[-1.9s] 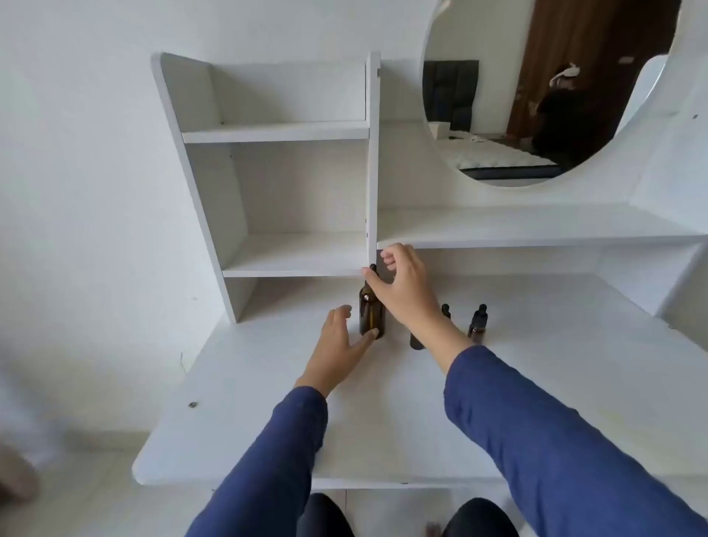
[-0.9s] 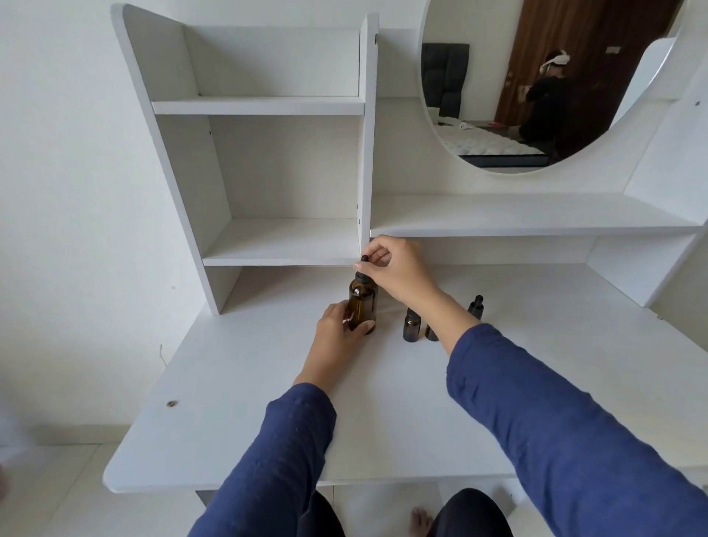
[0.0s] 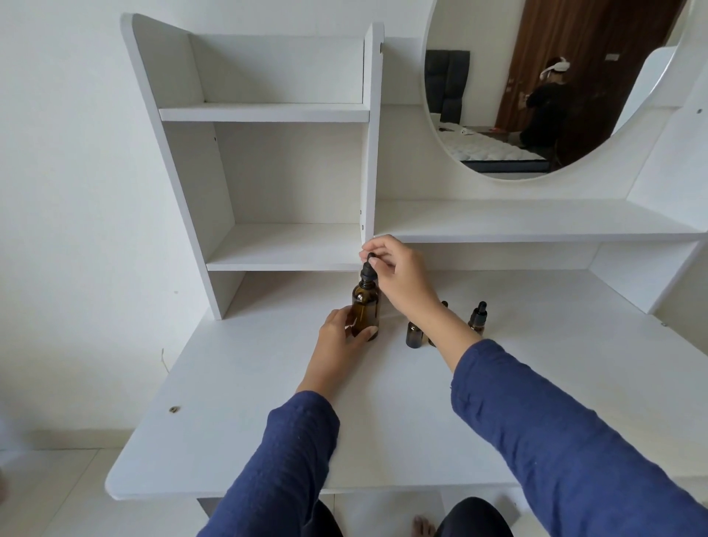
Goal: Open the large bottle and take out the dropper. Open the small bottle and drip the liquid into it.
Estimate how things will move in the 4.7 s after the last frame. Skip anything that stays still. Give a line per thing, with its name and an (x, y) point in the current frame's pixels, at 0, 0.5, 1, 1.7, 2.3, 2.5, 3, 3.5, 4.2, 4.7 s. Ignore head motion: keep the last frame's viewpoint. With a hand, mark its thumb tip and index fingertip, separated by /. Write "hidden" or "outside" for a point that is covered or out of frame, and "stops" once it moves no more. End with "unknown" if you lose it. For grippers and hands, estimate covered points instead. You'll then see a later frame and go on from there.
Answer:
large glass dropper with black cap: (370, 269) (373, 226) (368, 273) stops
small amber bottle: (414, 337) (414, 337) (414, 337) (414, 335) (405, 358) (395, 366) (385, 357) stops
small dropper with black cap: (417, 317) (417, 317) (417, 317) (417, 311) (408, 332) (399, 342) (389, 343) (387, 345) (434, 343) (434, 356)
left hand: (374, 326)/(362, 310) (373, 326)/(360, 309) (373, 325)/(360, 308) (374, 326)/(359, 307) (383, 370)/(364, 342) (399, 377)/(379, 350) (394, 376)/(389, 361) stops
right hand: (376, 258)/(365, 253) (382, 208)/(371, 204) (372, 263)/(364, 256) (414, 320)/(403, 311) (399, 347)/(397, 334) (385, 358)/(390, 345) (383, 360)/(374, 348) (381, 341)/(374, 330) (435, 342)/(447, 339) (433, 364)/(440, 352)

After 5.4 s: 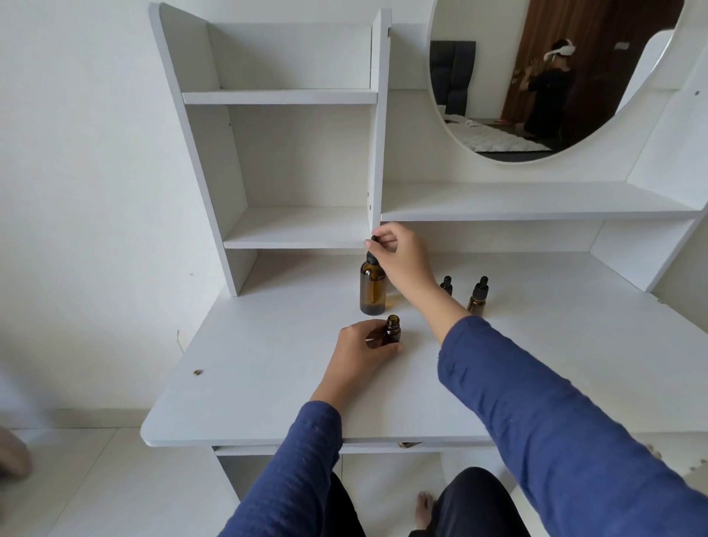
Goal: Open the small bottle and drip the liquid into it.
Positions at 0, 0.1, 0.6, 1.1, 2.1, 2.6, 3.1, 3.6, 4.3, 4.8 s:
large glass dropper with black cap: (374, 252) (375, 253) (375, 255) (376, 250) (407, 247) (402, 265) (400, 229) (389, 207) (375, 253) (374, 253)
right hand: (367, 241)/(372, 235) (371, 240)/(375, 237) (372, 241)/(376, 240) (377, 235)/(378, 231) (413, 225)/(410, 223) (407, 244)/(402, 244) (408, 207)/(404, 206) (399, 188)/(395, 186) (378, 240)/(375, 240) (376, 239)/(372, 236)

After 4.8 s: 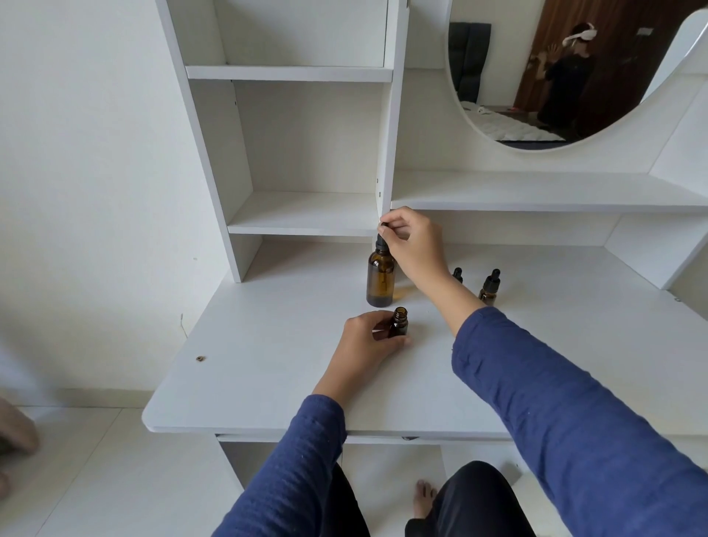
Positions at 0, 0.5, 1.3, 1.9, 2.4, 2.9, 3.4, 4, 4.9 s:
large glass dropper with black cap: (383, 241) (397, 186) (409, 248) (408, 254) (403, 188) (384, 228) (384, 241) (392, 194) (410, 251)
right hand: (385, 227)/(381, 224) (406, 168)/(403, 160) (415, 227)/(412, 224) (411, 232)/(407, 233) (417, 166)/(413, 164) (389, 213)/(385, 212) (388, 228)/(385, 228) (401, 177)/(397, 173) (415, 230)/(412, 228)

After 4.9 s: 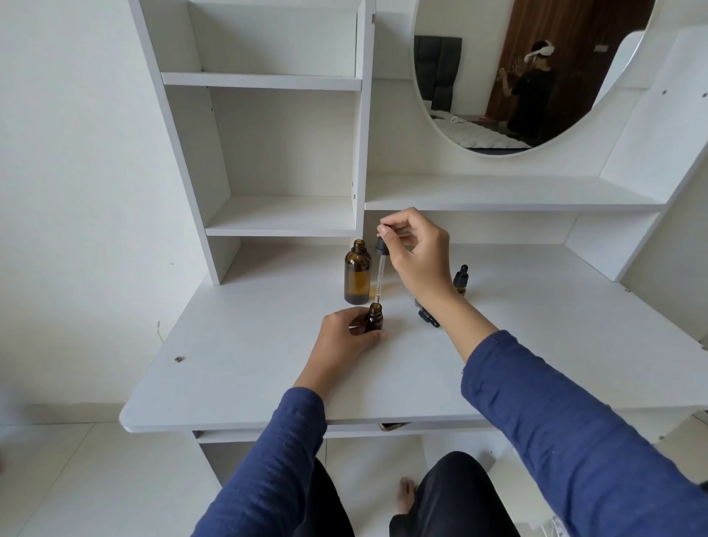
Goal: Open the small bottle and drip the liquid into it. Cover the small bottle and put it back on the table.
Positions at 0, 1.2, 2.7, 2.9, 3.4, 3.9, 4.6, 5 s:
large glass dropper with black cap: (383, 248) (371, 199) (360, 240) stops
small dropper with black cap: (427, 316) (427, 316) (429, 313) (429, 301) (398, 281) (376, 302) stops
right hand: (387, 228)/(384, 226) (382, 181)/(378, 180) (421, 316)/(434, 310) (417, 302)/(422, 296) (389, 291)/(385, 285) (365, 310)/(373, 304) (379, 307)/(380, 288) (370, 310)/(377, 296)

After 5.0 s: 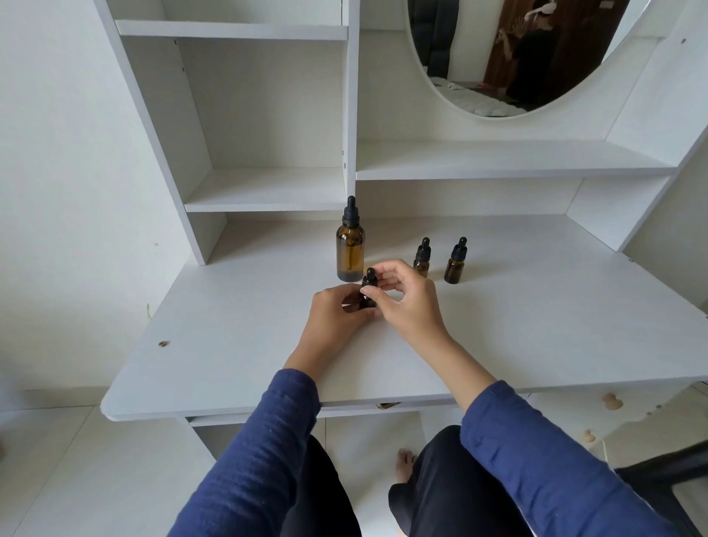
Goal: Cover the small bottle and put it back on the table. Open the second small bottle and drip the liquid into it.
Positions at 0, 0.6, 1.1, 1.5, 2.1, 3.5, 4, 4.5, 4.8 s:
small amber bottle: (368, 299) (384, 303) (475, 285) (489, 269) hidden (491, 269) stops
small dropper with black cap: (370, 280) (387, 278) (485, 263) (500, 248) stops
small amber bottle: (454, 271) (454, 271) (454, 271) (454, 271) (454, 270) (366, 304) stops
small dropper with black cap: (459, 250) (459, 250) (459, 250) (459, 250) (462, 249) (370, 284) (367, 286) (383, 259) (452, 257)
left hand: (382, 307)/(379, 298) (353, 309)/(353, 298) (357, 304)/(342, 277) (357, 304)/(343, 277) (359, 302)/(349, 282) (379, 313)/(377, 304) (376, 314)/(372, 301) stops
right hand: (363, 288)/(370, 272) (383, 281)/(388, 271) (481, 266)/(488, 255) (494, 257)/(506, 241) (459, 251)/(456, 241) (366, 285)/(361, 269) (370, 271)/(366, 255) (392, 245)/(386, 238) (465, 252)/(470, 249)

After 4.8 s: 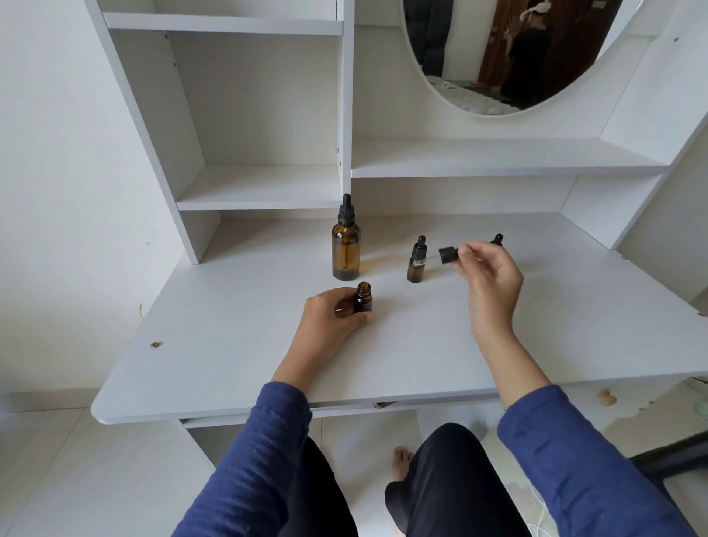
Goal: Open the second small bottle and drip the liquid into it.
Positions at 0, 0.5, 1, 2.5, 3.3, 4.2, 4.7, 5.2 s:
large glass dropper with black cap: (346, 210) (346, 210) (346, 210) (346, 187) (370, 210) (366, 180) (355, 155) (345, 206)
small dropper with black cap: (448, 255) (412, 295) (409, 303) stops
right hand: (461, 250)/(466, 247) (423, 300)/(428, 295) (421, 277)/(424, 273) (347, 166)/(345, 162) (375, 182)/(363, 191) (374, 154)/(363, 156) (363, 131)/(356, 132) (344, 190)/(340, 193)

